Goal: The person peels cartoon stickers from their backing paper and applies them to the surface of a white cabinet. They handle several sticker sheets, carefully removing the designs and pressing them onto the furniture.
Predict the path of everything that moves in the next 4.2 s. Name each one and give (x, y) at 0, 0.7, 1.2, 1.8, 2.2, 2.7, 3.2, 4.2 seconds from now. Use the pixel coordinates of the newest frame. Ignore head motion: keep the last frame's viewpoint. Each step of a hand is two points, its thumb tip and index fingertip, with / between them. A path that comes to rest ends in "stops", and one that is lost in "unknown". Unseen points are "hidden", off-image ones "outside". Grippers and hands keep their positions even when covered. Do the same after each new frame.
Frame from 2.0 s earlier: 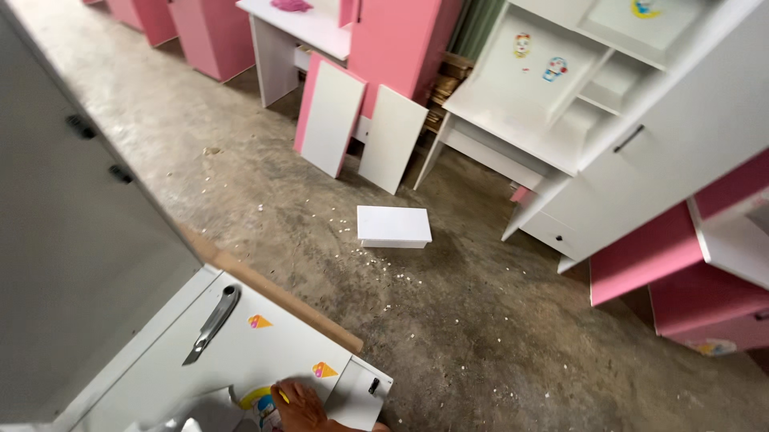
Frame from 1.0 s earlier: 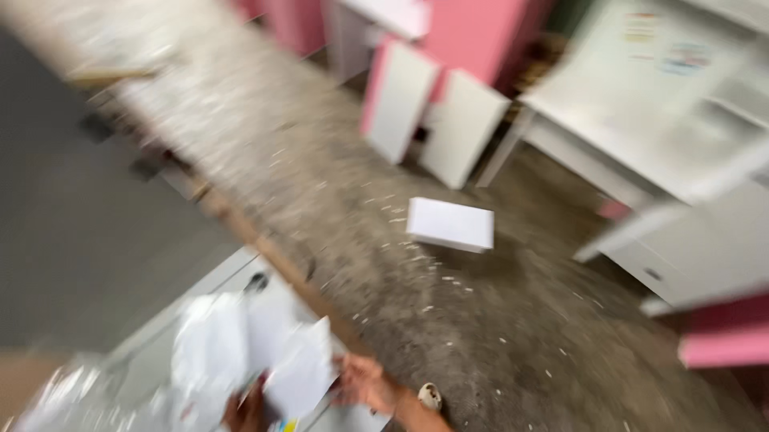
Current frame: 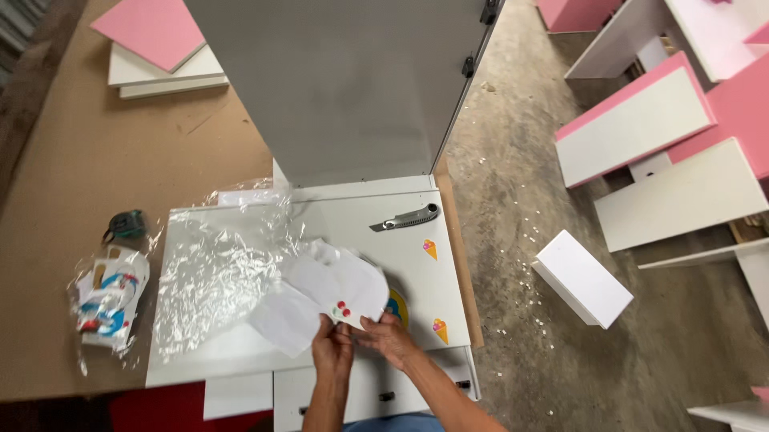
white cherry sticker sheet: (340, 282) (362, 249) (379, 273) (411, 229) (402, 224) (408, 225) (393, 249) (325, 249)
left hand: (323, 313)/(324, 319) (355, 288)/(351, 268) (344, 268)/(340, 264) (383, 240)/(377, 247) (377, 237)/(372, 243) (386, 237)/(379, 242) (357, 258)/(352, 256) (315, 287)/(314, 279)
right hand: (365, 316)/(363, 311) (380, 279)/(374, 266) (407, 251)/(410, 245) (424, 217)/(432, 185) (422, 233)/(435, 211) (441, 230)/(442, 219) (428, 233)/(426, 238) (334, 281)/(336, 271)

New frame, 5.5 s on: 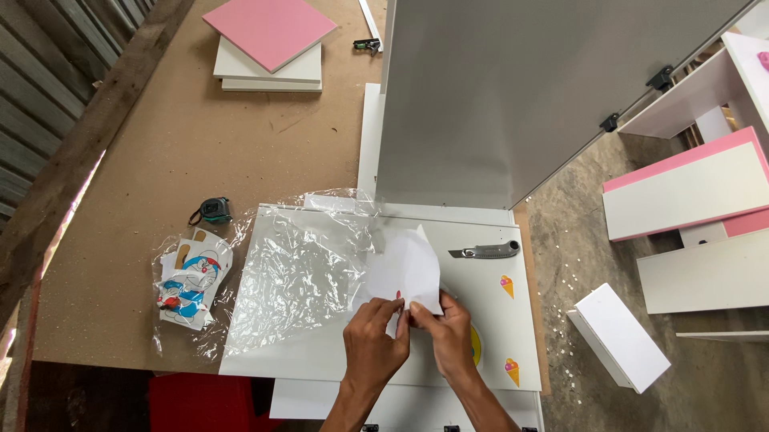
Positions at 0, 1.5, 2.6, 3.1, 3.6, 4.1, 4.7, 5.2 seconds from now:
white cherry sticker sheet: (405, 269) (270, 290) (293, 294) (313, 297) (481, 302) (398, 329) (376, 335) (362, 327)
folded white cherry sticker sheet: hidden (397, 293) (350, 276) stops
clear plastic bag: (294, 274) (294, 274) (294, 274) (281, 269) (296, 283) (294, 277) (276, 311) (276, 313)
left hand: (402, 310)/(402, 301) (280, 302)/(285, 294) (299, 325)/(275, 305) (240, 316)/(240, 315) (398, 263)/(373, 237) (339, 283)/(336, 285) (330, 315)/(339, 320) (343, 321)/(357, 311)
right hand: (414, 304)/(413, 293) (428, 301)/(442, 294) (346, 301)/(367, 276) (361, 290)/(362, 279) (518, 303)/(520, 298) (416, 280)/(421, 287) (364, 285)/(392, 288) (365, 320)/(357, 318)

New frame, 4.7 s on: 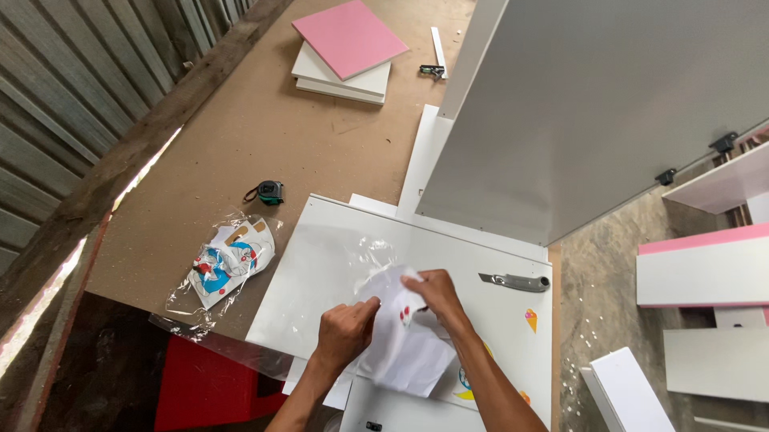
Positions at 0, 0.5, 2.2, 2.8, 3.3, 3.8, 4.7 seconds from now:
white cherry sticker sheet: (404, 332) (392, 321) (298, 269) (318, 267) (264, 243) (307, 263) (307, 263)
folded white cherry sticker sheet: (411, 258) (411, 258) (411, 258) (411, 258) (466, 296) (469, 297) outside
clear plastic bag: (318, 288) (318, 288) (318, 293) (329, 282) (244, 249) (329, 271) (329, 271)
bunch of blue cartoon stickers: (231, 260) (231, 260) (263, 249) (280, 242) (230, 234) (269, 254) (269, 254)
small red cherry sticker: hidden hidden (449, 300) (449, 300) (442, 304) (424, 308) (628, 402)
left hand: (365, 303)/(373, 309) (378, 311)/(393, 304) (313, 383)/(314, 371) (320, 315)/(319, 294) (236, 283)/(231, 252) (353, 325)/(309, 304) (640, 415)/(626, 404)
right hand: (399, 284)/(425, 292) (395, 317)/(387, 314) (325, 271)/(307, 263) (325, 365)/(321, 340) (471, 302)/(501, 304) (463, 315)/(471, 320) outside/(643, 431)

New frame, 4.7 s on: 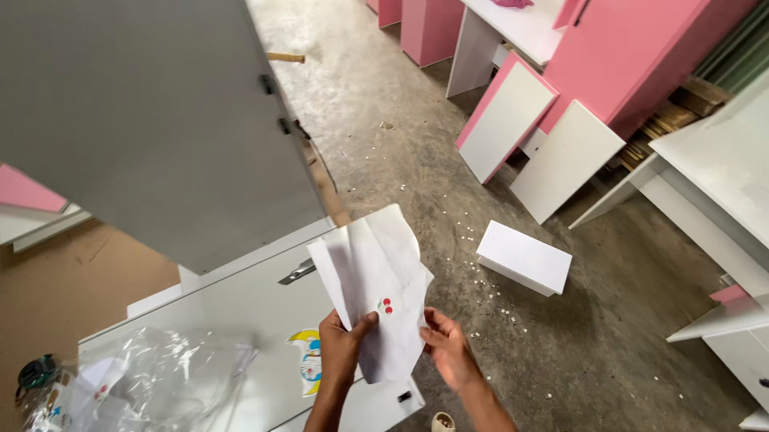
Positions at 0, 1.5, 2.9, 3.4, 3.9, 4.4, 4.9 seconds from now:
folded white cherry sticker sheet: (375, 292) (459, 288) (397, 309) (365, 319) (305, 361) (294, 377) (294, 377)
small red cherry sticker: (386, 306) hidden (393, 353) (354, 365) (278, 394) (292, 336) (305, 310)
left hand: (375, 316)/(371, 314) (464, 338)/(465, 341) (395, 359)/(398, 362) (351, 375)/(357, 376) (269, 407)/(273, 402) (260, 342)/(261, 340) (284, 309)/(290, 305)
right hand: (419, 334)/(414, 316) (466, 335)/(460, 328) (414, 349)/(404, 347) (383, 346)/(403, 370) (309, 367)/(314, 366) (311, 309)/(304, 331) (310, 309)/(313, 313)

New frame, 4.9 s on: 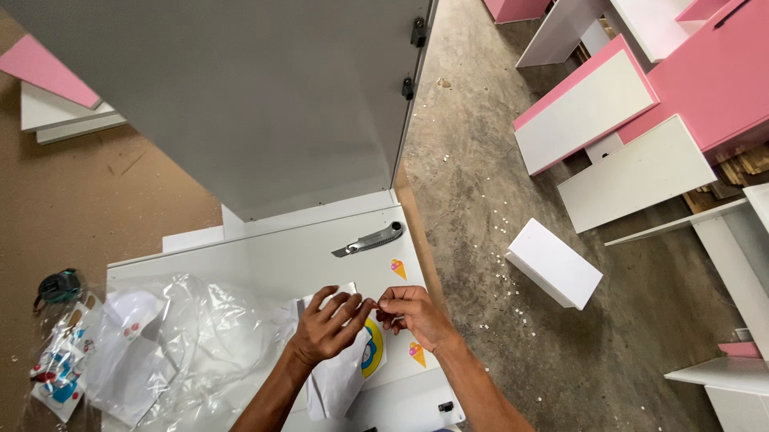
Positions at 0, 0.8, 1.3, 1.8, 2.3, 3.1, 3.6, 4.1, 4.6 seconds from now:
small red cherry sticker: (376, 305) (411, 245) (386, 218) (386, 224) (384, 218) stops
left hand: (361, 305)/(369, 302) (358, 260)/(363, 239) (367, 261)/(369, 244) (372, 234)/(366, 235) (381, 225)/(362, 228) (383, 229)/(362, 228) (382, 228)/(362, 228) (385, 226)/(363, 227) (369, 220)/(361, 230)
right hand: (381, 304)/(384, 310) (418, 251)/(423, 259) (391, 224)/(393, 224) (390, 230)/(395, 231) (390, 229)/(397, 230) (388, 227)/(396, 228) (392, 229)/(400, 227) (398, 227)/(407, 227) (383, 226)/(402, 220)

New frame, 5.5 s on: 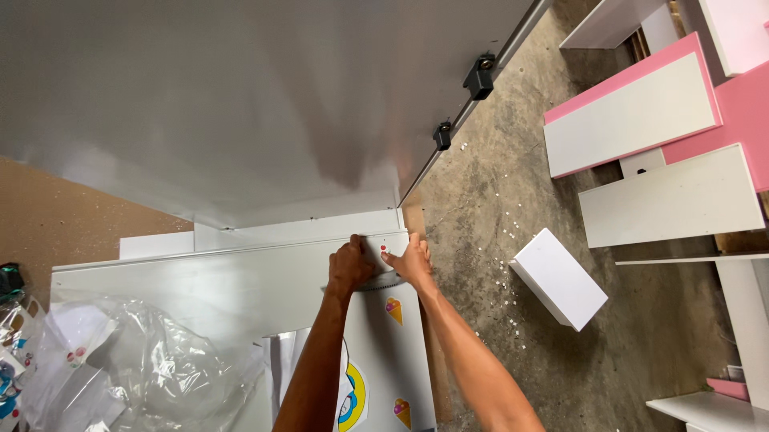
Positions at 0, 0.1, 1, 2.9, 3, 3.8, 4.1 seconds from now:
white cherry sticker sheet: (72, 366) (72, 366) (72, 366) (93, 409) (88, 426) (205, 391) (271, 403)
clear plastic bag: (135, 366) (135, 366) (135, 366) (151, 393) (141, 409) (210, 398) (210, 375)
bunch of blue cartoon stickers: (14, 366) (14, 366) (14, 366) outside outside (115, 394) (123, 370)
grey utility knife: (375, 282) (375, 282) (335, 302) (320, 306) stops
left hand: (370, 265)/(358, 248) (370, 262)/(359, 248) (318, 324)/(322, 300) outside outside outside/(122, 412) (145, 399)/(147, 375)
right hand: (383, 258)/(407, 242) (385, 266)/(408, 242) (380, 247)/(406, 239) (220, 413)/(173, 411) (164, 393)/(170, 371) outside outside/(307, 423)

